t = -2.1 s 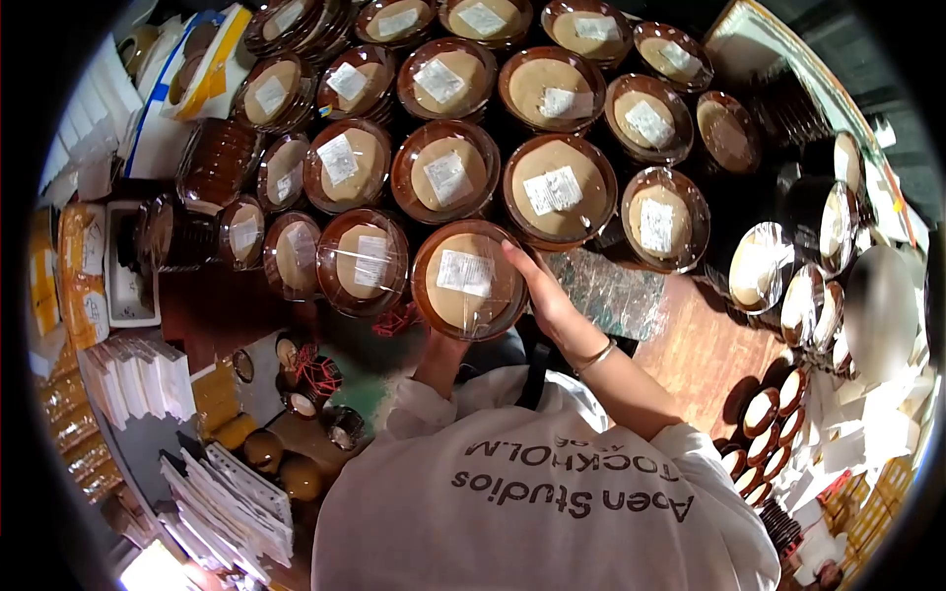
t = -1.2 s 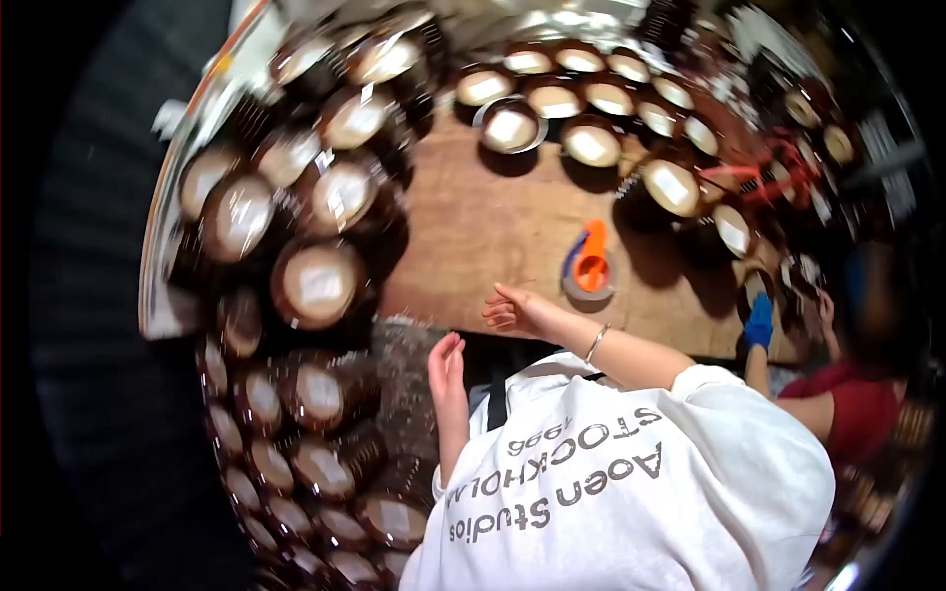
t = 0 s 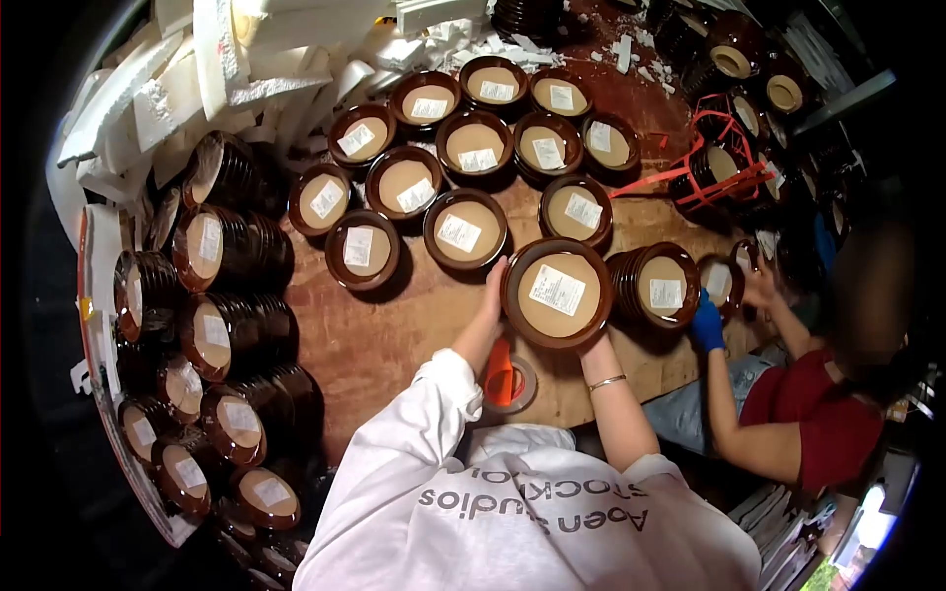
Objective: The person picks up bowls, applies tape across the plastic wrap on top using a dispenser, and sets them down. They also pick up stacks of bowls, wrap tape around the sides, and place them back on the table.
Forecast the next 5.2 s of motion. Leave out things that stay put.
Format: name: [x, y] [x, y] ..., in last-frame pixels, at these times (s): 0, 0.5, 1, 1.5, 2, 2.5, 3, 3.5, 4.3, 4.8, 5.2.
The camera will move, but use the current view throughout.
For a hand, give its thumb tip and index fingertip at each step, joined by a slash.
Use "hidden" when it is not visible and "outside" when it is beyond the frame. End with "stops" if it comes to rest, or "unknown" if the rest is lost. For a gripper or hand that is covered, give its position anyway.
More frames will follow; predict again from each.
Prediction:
stack of brown bowls: [557, 293] [402, 390] [379, 424] stops
blue and orange tape dispenser: [504, 378] [504, 378] [504, 378] [494, 376] [502, 362] [447, 449] [460, 524] [442, 573] [407, 543] [395, 532] [409, 513]
left hand: [499, 259]/[521, 263] [358, 371]/[382, 354] [359, 410]/[370, 392] [433, 439]/[437, 436] [441, 471]/[445, 461] [465, 526]/[451, 507] outside outside [351, 568]/[331, 557] [322, 554]/[313, 538] [238, 540]/[237, 536]
right hand: [590, 280]/[566, 272] [446, 339]/[427, 345] [401, 366]/[396, 379] [481, 391]/[496, 378] [474, 386]/[494, 369] [482, 488]/[454, 463] [513, 570]/[451, 515] outside/[404, 560] [445, 580]/[410, 556] [430, 571]/[402, 542] [443, 556]/[417, 520]

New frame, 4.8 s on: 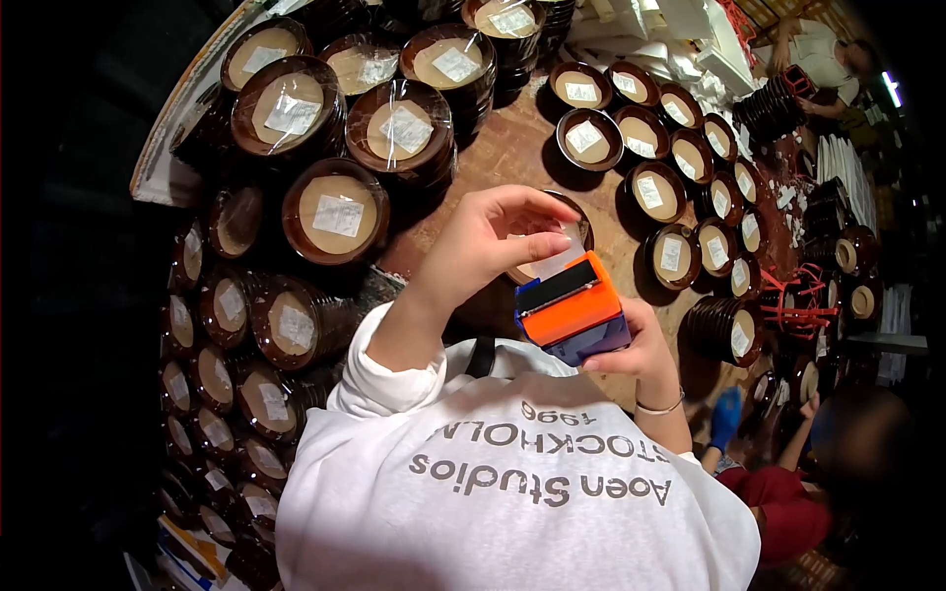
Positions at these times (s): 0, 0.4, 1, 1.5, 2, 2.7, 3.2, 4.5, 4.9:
blue and orange tape dispenser: [572, 307] [594, 292] [721, 277] [464, 199] [475, 190] [523, 187] [578, 198] [625, 388] [591, 333]
left hand: [563, 237]/[568, 215] [454, 133]/[457, 129] [399, 238]/[403, 239] [465, 236]/[464, 245] [486, 246]/[485, 250] [477, 233]/[478, 239] [542, 272]/[545, 250] [509, 276]/[542, 257] [513, 284]/[540, 265]
right hand: [585, 370]/[577, 320] [618, 355]/[609, 307] [760, 300]/[765, 249] [498, 205]/[547, 177] [500, 189]/[540, 175] [547, 186]/[577, 158] [580, 197]/[599, 160] [615, 384]/[615, 390] [575, 314]/[575, 324]

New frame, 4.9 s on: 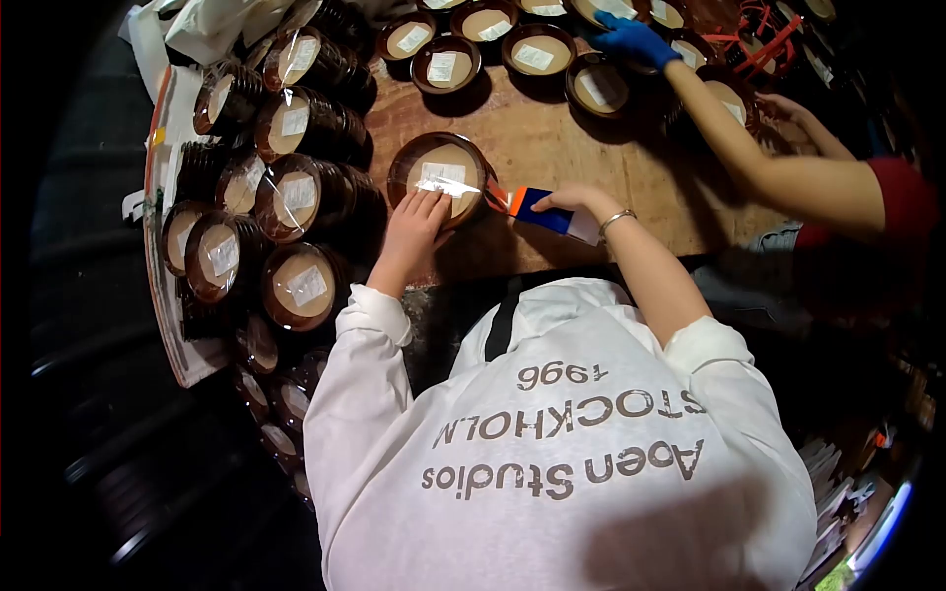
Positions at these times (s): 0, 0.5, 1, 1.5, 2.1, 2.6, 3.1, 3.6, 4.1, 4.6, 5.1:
stack of brown bowls: [440, 180] [442, 181] [442, 189] [441, 168] [421, 174] [406, 170] [432, 182] [456, 177] [464, 178] stops
blue and orange tape dispenser: [551, 214] [528, 200] [577, 187] [602, 167] [567, 159] [545, 153] [503, 157] [477, 104] [455, 78] [460, 157] [457, 224]
left hand: [448, 230]/[449, 199] [489, 236]/[494, 206] [498, 216]/[501, 195] [530, 217]/[534, 180] [488, 165]/[485, 132] [456, 197]/[405, 175] [400, 174]/[426, 174] [435, 211]/[451, 193] [431, 234]/[435, 231] [486, 240]/[470, 205] [340, 299]/[315, 289]
right hand: [533, 209]/[547, 216] [513, 200]/[525, 198] [572, 182]/[575, 191] [612, 160]/[598, 167] [592, 147]/[574, 157] [569, 138]/[548, 146] [481, 186]/[501, 170] [471, 138]/[485, 117] [455, 87]/[468, 87] [520, 186]/[465, 160] [504, 287]/[465, 243]

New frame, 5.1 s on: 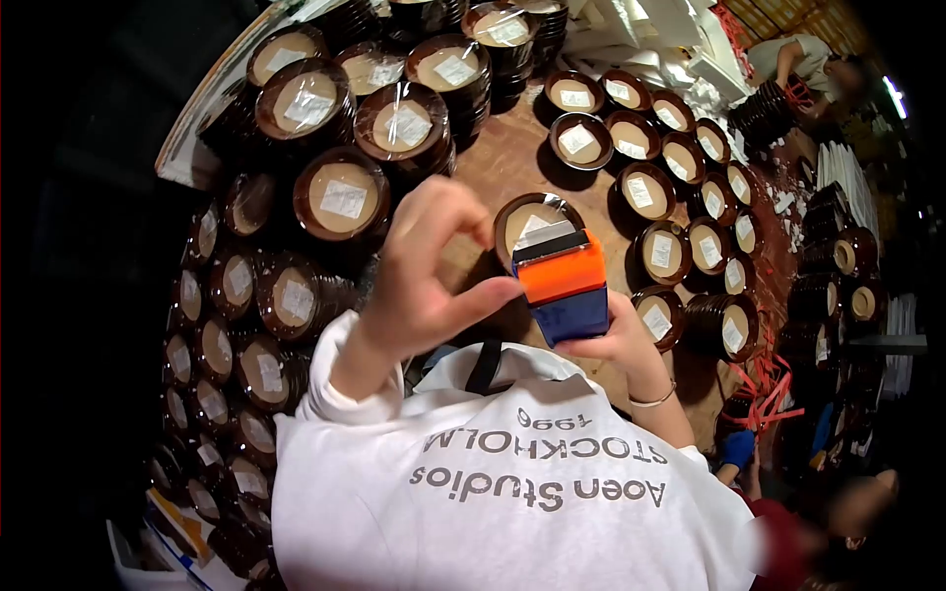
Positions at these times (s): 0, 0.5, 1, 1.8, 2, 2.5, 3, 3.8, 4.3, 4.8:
stack of brown bowls: [538, 232] [538, 232] [538, 232] [538, 232] [538, 232] [538, 232] [538, 232] [539, 238] [538, 205] [539, 202]
blue and orange tape dispenser: [563, 285] [566, 315] [698, 346] [576, 92] [577, 88] [598, 115] [674, 184] [644, 286] [620, 253] [599, 280]
left hand: [524, 284]/[478, 247] [534, 264]/[505, 270] [125, 215]/[138, 260] [459, 245]/[455, 256] [479, 245]/[474, 252] [488, 259]/[488, 258] [480, 235]/[466, 230] [546, 282]/[560, 261] [549, 222]/[549, 199] [553, 195]/[547, 176]
right hand: [561, 352]/[555, 301] [582, 380]/[569, 330] [737, 382]/[710, 348] [584, 79]/[615, 86] [577, 71]/[616, 77] [599, 97]/[635, 114] [691, 177]/[699, 160] [660, 283]/[647, 284] [638, 248]/[620, 254] [620, 278]/[602, 283]

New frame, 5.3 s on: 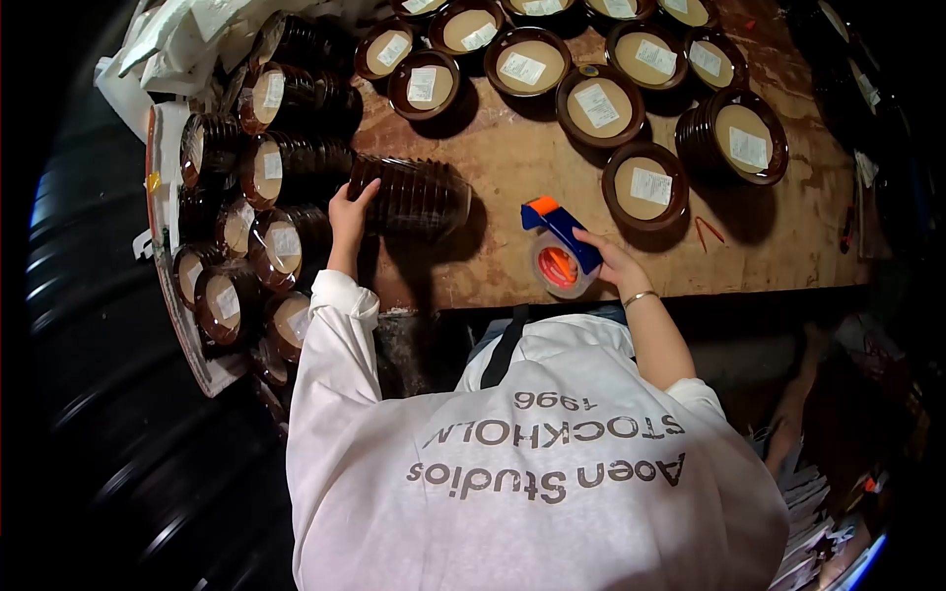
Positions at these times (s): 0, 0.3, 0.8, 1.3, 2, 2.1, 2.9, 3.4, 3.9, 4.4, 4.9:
stack of brown bowls: [409, 198] [406, 206] [413, 230] [411, 239] [407, 219] [406, 214] [410, 200] [415, 198] [399, 212] [410, 202] [411, 206]
blue and orange tape dispenser: [560, 247] [531, 227] [494, 220] [492, 216] [480, 189] [479, 188] [469, 262] [407, 246] [402, 267] [496, 317] [592, 347]
left hand: [378, 183]/[372, 181] [366, 197]/[365, 202] [370, 263]/[362, 249] [386, 302]/[368, 261] [391, 263]/[389, 216] [392, 256]/[386, 209] [384, 200]/[363, 203] [382, 225]/[413, 214] [405, 268]/[358, 218] [439, 244]/[380, 205] [435, 243]/[393, 200]
right hand: [574, 229]/[561, 239] [534, 196]/[525, 210] [493, 186]/[483, 198] [494, 181]/[489, 197] [496, 157]/[487, 176] [495, 155]/[485, 175] [481, 240]/[471, 266] [408, 224]/[420, 254] [402, 248]/[426, 271] [511, 317]/[526, 325] [606, 347]/[610, 354]

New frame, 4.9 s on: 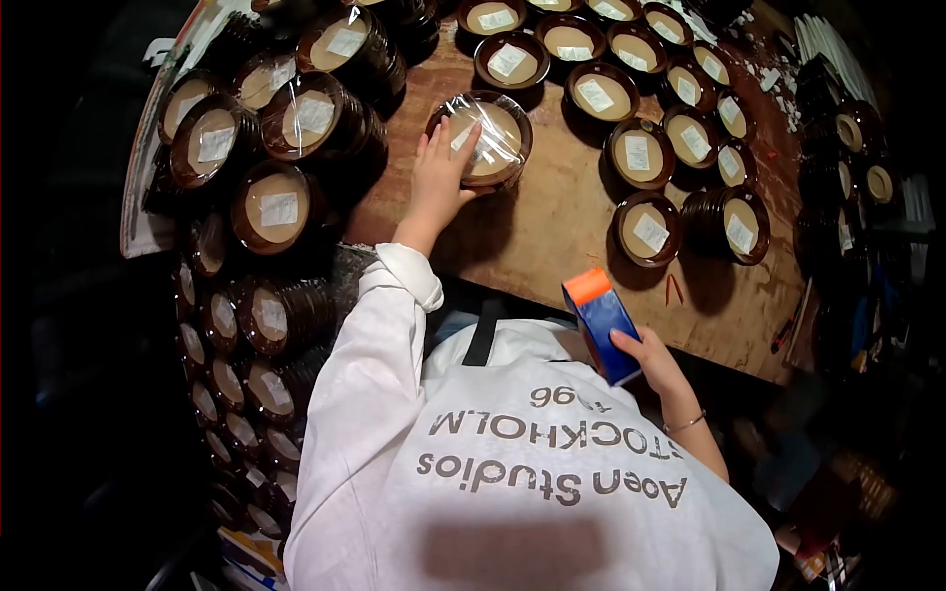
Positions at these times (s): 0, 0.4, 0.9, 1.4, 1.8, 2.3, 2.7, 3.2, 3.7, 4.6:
stack of brown bowls: [480, 142] [478, 141] [481, 141] [475, 149] [480, 146] [491, 146] [508, 152] [504, 148] [407, 264] [355, 358]
blue and orange tape dispenser: [603, 327] [549, 259] [535, 234] [579, 190] [559, 198] stops
left hand: [476, 187]/[480, 124] [509, 242]/[529, 216] [505, 218]/[517, 194] [504, 218]/[517, 198] [459, 220]/[448, 204] [427, 127]/[435, 122] [424, 137]/[450, 143] [428, 151]/[454, 155] [351, 319]/[355, 294] unknown
right hand: [615, 330]/[605, 343] [541, 242]/[543, 260] [524, 210]/[525, 226] [553, 198]/[575, 200] [538, 155]/[528, 162] [541, 137]/[520, 130] [541, 134]/[521, 138] [499, 140]/[483, 147] [397, 228]/[391, 240] [326, 321]/[335, 334]

